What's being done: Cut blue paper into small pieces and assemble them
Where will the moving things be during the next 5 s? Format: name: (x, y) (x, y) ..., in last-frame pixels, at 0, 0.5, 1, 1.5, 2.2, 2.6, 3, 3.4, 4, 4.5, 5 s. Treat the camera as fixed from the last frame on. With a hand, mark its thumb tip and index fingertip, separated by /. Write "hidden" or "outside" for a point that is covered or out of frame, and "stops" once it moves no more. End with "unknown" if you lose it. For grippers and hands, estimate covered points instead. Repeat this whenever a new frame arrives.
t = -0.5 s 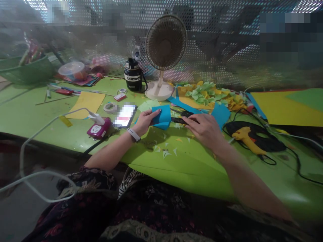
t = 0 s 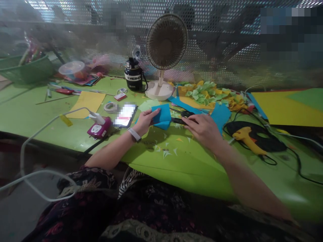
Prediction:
black and yellow utility knife: (181, 122) (176, 125) (172, 128) (164, 143) (174, 141) stops
small folded blue paper: (161, 114) (163, 115) (164, 116) (162, 117) (161, 119) (162, 121) (165, 121) (165, 121) hidden hidden hidden
blue paper strip: (221, 116) (221, 116) (221, 116) (221, 116) (221, 116) (241, 116) (247, 114) (239, 115) (172, 120) (179, 112) (179, 108)
left hand: (162, 109)/(160, 111) (163, 110)/(161, 113) (163, 111)/(162, 113) (162, 116)/(155, 119) (159, 114)/(153, 119) (160, 115)/(152, 113) (162, 114)/(157, 116) (164, 114)/(159, 119) (167, 120)/(165, 118) (173, 124)/(172, 123) (170, 128)/(169, 119)
right hand: (186, 125)/(181, 119) (182, 128)/(177, 123) (177, 132)/(172, 128) (170, 146)/(166, 142) (216, 129)/(212, 121) (216, 132)/(212, 127) (218, 117)/(225, 120) (216, 113)/(220, 119) (173, 144)/(168, 147) (176, 131)/(177, 133) (182, 122)/(185, 120)

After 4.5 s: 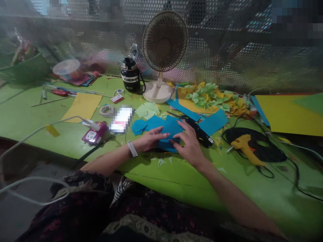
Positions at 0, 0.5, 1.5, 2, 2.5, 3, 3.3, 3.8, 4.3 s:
blue paper strip: (170, 132) (171, 129) (172, 129) (172, 130) (173, 130) (173, 131) (173, 127) (172, 128) (179, 131)
left hand: (168, 133)/(168, 130) (166, 136)/(166, 125) (171, 141)/(169, 134) (171, 140)/(170, 134) (172, 140)/(170, 133) (172, 145)/(170, 142) (171, 141)/(168, 138) (171, 144)/(169, 136) (166, 137)/(165, 127)
right hand: (172, 139)/(173, 141) (178, 131)/(181, 128) (178, 133)/(182, 136) (175, 135)/(181, 139) (176, 134)/(180, 139) (177, 133)/(181, 138) (170, 142)/(174, 144) (171, 145)/(175, 146) (178, 141)/(183, 143)

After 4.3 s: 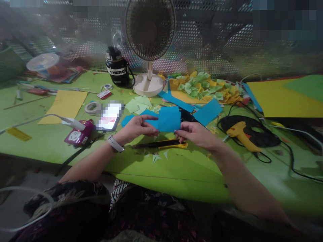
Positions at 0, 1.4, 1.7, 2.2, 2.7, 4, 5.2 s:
black and yellow utility knife: (163, 144) (160, 145) (182, 141) (189, 116) (187, 116) (178, 124) (169, 130)
blue paper strip: (170, 119) (151, 110) (144, 104) (145, 104) (145, 105) (147, 108) (150, 110)
left hand: (158, 130)/(157, 120) (150, 114)/(150, 112) (145, 108)/(145, 107) (145, 110)/(145, 107) (146, 110)/(147, 109) (149, 112)/(149, 110) (152, 114)/(151, 112)
right hand: (171, 133)/(177, 135) (165, 148)/(164, 144) (186, 144)/(183, 139) (196, 120)/(193, 113) (194, 121)/(191, 114) (183, 127)/(179, 121) (174, 134)/(169, 128)

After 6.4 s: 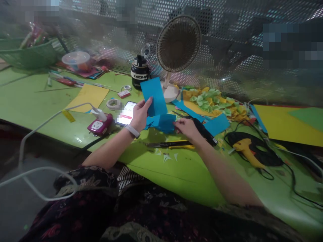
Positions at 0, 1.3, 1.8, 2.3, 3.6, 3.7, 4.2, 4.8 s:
blue paper strip: (154, 97) (179, 129) (178, 130) (178, 130) (176, 125) (175, 125) (183, 121) (179, 127)
left hand: (152, 96)/(152, 100) (180, 130)/(179, 128) (179, 130)/(177, 130) (178, 130)/(177, 129) (178, 134)/(173, 126) (178, 135)/(173, 126) (173, 129)/(170, 118) (175, 133)/(171, 121)
right hand: (169, 121)/(176, 127) (182, 130)/(184, 133) (182, 130)/(183, 133) (185, 128)/(188, 127) (177, 133)/(180, 139) (178, 133)/(180, 138) (186, 127)/(190, 135) (178, 138)/(178, 138)

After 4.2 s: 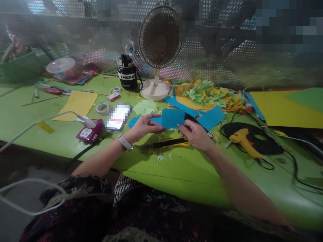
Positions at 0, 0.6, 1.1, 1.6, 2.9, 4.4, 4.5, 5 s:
black and yellow utility knife: (166, 143) (166, 143) (166, 143) (166, 143) (187, 122) (179, 130) stops
blue paper strip: (173, 119) (170, 125) (167, 121) (161, 124) (152, 113) (158, 122) stops
left hand: (163, 128)/(161, 117) (167, 132)/(163, 120) (164, 128)/(160, 118) (163, 124)/(161, 113) (152, 112)/(151, 104) (160, 120)/(160, 117) stops
right hand: (176, 125)/(182, 132) (169, 137)/(170, 136) (177, 133)/(177, 133) (166, 140)/(170, 139) (189, 125)/(184, 114) (185, 133)/(175, 124) (185, 134)/(175, 125) (183, 135)/(173, 126)

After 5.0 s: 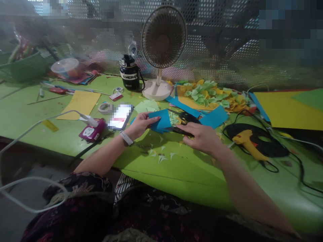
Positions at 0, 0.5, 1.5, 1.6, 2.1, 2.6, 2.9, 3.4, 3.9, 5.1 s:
black and yellow utility knife: (181, 132) (175, 133) (168, 145) (171, 143) stops
blue paper strip: (215, 118) (215, 118) (215, 118) (215, 118) (213, 124) (226, 96) (222, 98) (217, 85) (158, 129) (171, 123)
left hand: (161, 118)/(160, 117) (163, 120)/(162, 118) (158, 120)/(157, 106) (159, 121)/(159, 107) (160, 122)/(161, 116) (158, 120)/(160, 112) (159, 120)/(160, 113) (162, 116)/(163, 119) (163, 120)/(159, 125) (164, 122)/(173, 125)
right hand: (184, 136)/(175, 126) (180, 137)/(172, 129) (170, 149)/(163, 142) (175, 139)/(170, 133) (209, 121)/(204, 120) (229, 97)/(230, 85) (232, 93)/(234, 88) (214, 97)/(225, 85) (171, 144)/(164, 144) (176, 130)/(180, 133)

